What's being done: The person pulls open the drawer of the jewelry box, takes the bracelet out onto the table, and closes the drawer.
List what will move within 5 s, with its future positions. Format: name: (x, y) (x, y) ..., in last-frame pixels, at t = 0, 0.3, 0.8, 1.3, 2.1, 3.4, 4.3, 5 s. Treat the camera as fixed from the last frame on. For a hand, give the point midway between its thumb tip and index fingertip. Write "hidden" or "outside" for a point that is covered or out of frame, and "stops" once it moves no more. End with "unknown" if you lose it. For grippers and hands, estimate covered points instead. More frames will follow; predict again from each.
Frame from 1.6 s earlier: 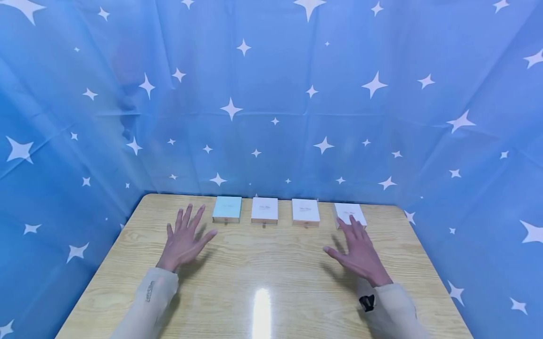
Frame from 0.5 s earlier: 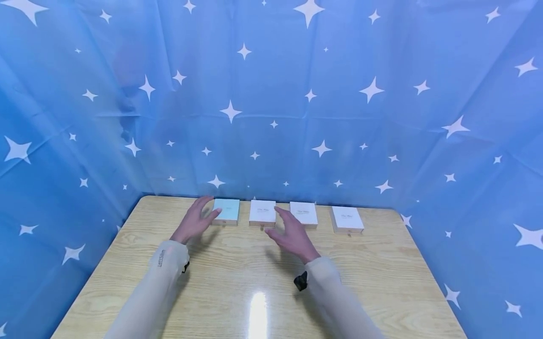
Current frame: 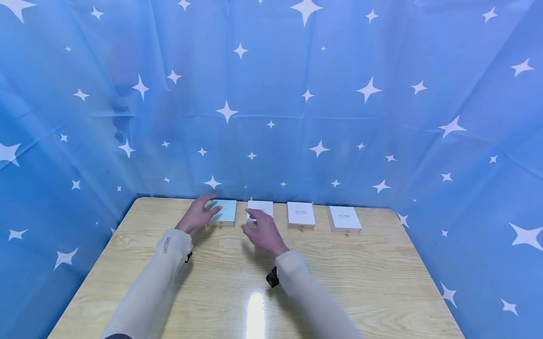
mint green jewelry box: (222, 212) (222, 212) (223, 212) (222, 213) (224, 226) (250, 256) (262, 264) (262, 264)
left hand: (225, 201) (225, 200) (223, 201) (222, 202) (221, 218) (246, 250) (258, 261) (269, 261)
right hand: (250, 218) (241, 217) (239, 222) (238, 220) (245, 229) (273, 244) (284, 250) (287, 253)

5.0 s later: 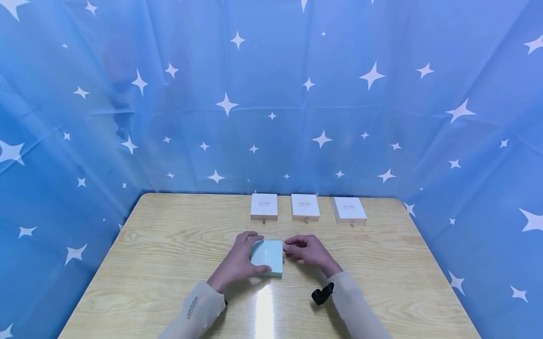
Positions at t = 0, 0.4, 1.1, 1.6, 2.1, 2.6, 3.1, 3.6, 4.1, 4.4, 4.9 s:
right hand: (291, 246) (290, 257) (289, 257) (291, 259) (293, 258) (300, 259) (306, 258) (313, 258) (317, 259) stops

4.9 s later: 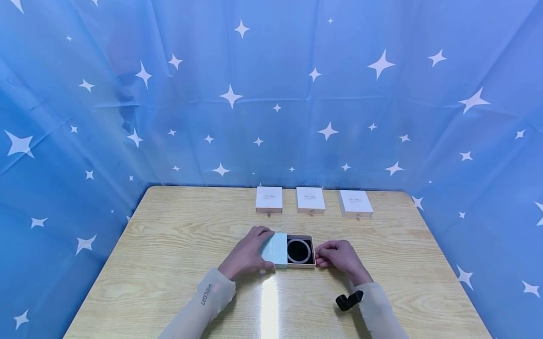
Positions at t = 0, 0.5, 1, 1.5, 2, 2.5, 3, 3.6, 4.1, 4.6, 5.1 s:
pale pink bangle bracelet: (299, 250) (299, 250) (299, 250) (299, 251) (298, 250) (297, 249) (297, 249) (298, 248) (310, 241) (333, 241) (349, 248)
right hand: (324, 252) (323, 249) (311, 249) (299, 250) (297, 251) (295, 252) (294, 251) (296, 251) (310, 242) (332, 238) (350, 246)

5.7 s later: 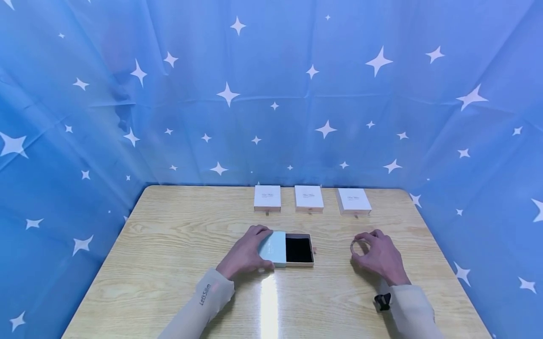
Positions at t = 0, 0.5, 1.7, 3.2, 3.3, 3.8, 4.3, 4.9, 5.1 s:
right hand: (362, 248) (361, 250) (328, 241) (310, 252) (309, 252) (303, 252) (297, 251) (294, 252) (295, 247)

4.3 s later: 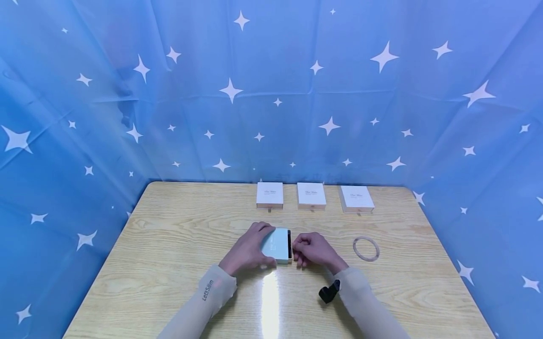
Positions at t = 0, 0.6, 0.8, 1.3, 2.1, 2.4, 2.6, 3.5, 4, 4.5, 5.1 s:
mint green jewelry box: (272, 245) (272, 245) (272, 245) (273, 246) (273, 245) (270, 244) (266, 242) (243, 227) (234, 213) (232, 201) (231, 196)
left hand: (282, 245) (282, 245) (281, 245) (270, 248) (267, 254) (263, 252) (257, 248) (233, 219) (228, 202) (227, 190) (227, 186)
right hand: (300, 249) (296, 249) (298, 245) (297, 233) (290, 233) (290, 235) (288, 236) (265, 230) (254, 219) (253, 211) (251, 207)

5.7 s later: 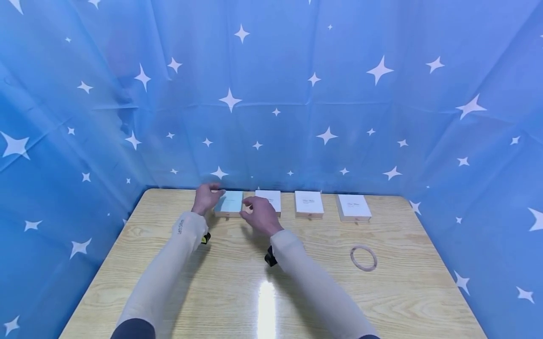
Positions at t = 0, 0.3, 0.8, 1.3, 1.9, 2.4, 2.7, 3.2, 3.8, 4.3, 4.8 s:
pinkish white jewelry box: (268, 202) (268, 202) (268, 202) (268, 202) (268, 203) (269, 204) (271, 207) (274, 217) (274, 232) (271, 245) (269, 253)
left hand: (228, 188) (237, 187) (260, 189) (269, 191) (269, 194) (269, 196) (269, 200) (270, 210) (269, 227) (265, 244) (263, 257)
right hand: (248, 207) (258, 206) (278, 206) (286, 209) (285, 210) (288, 210) (290, 213) (295, 223) (298, 232) (296, 238) (293, 241)

